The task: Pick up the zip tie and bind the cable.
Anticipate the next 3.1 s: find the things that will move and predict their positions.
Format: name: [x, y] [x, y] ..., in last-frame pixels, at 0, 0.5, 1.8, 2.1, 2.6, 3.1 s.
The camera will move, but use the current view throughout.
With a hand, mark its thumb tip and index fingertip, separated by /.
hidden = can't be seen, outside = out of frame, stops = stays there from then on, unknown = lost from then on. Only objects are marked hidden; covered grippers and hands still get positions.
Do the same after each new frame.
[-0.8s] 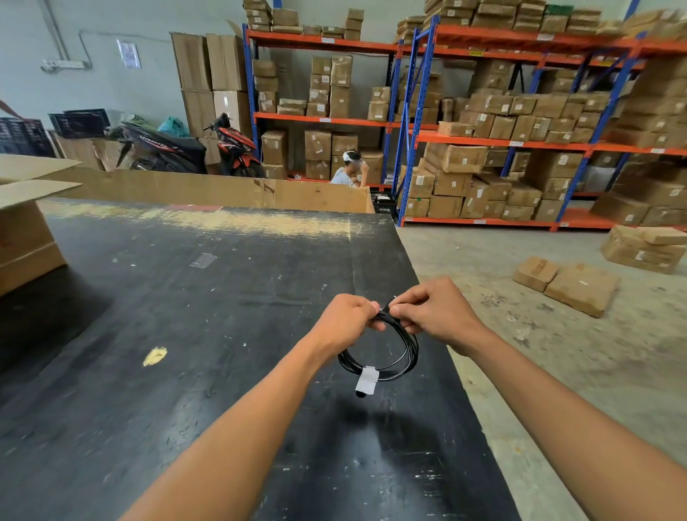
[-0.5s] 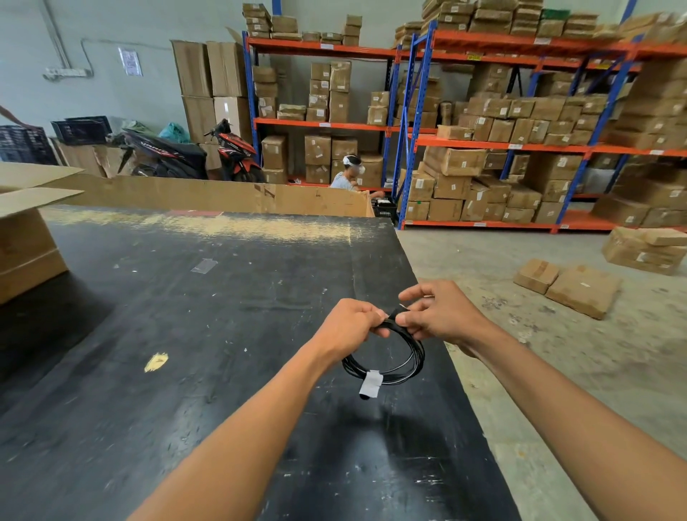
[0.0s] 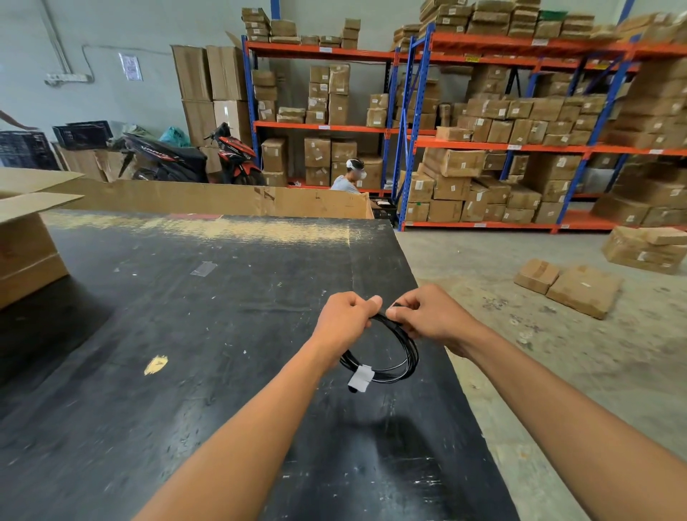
coiled black cable with white label: [379, 350] [388, 346] [366, 307] [356, 308] [353, 329] [352, 323]
small black zip tie: [389, 312] [398, 311] [367, 288] [357, 287] [353, 313] [352, 307]
left hand: [378, 294]/[366, 314] [374, 293]/[374, 313] [336, 301]/[346, 307] [328, 305]/[333, 302] [332, 327]/[326, 322] [325, 319]/[321, 316]
right hand: [387, 311]/[400, 327] [390, 289]/[415, 314] [396, 301]/[403, 299] [380, 307]/[388, 301] [375, 328]/[379, 322] [378, 321]/[379, 317]

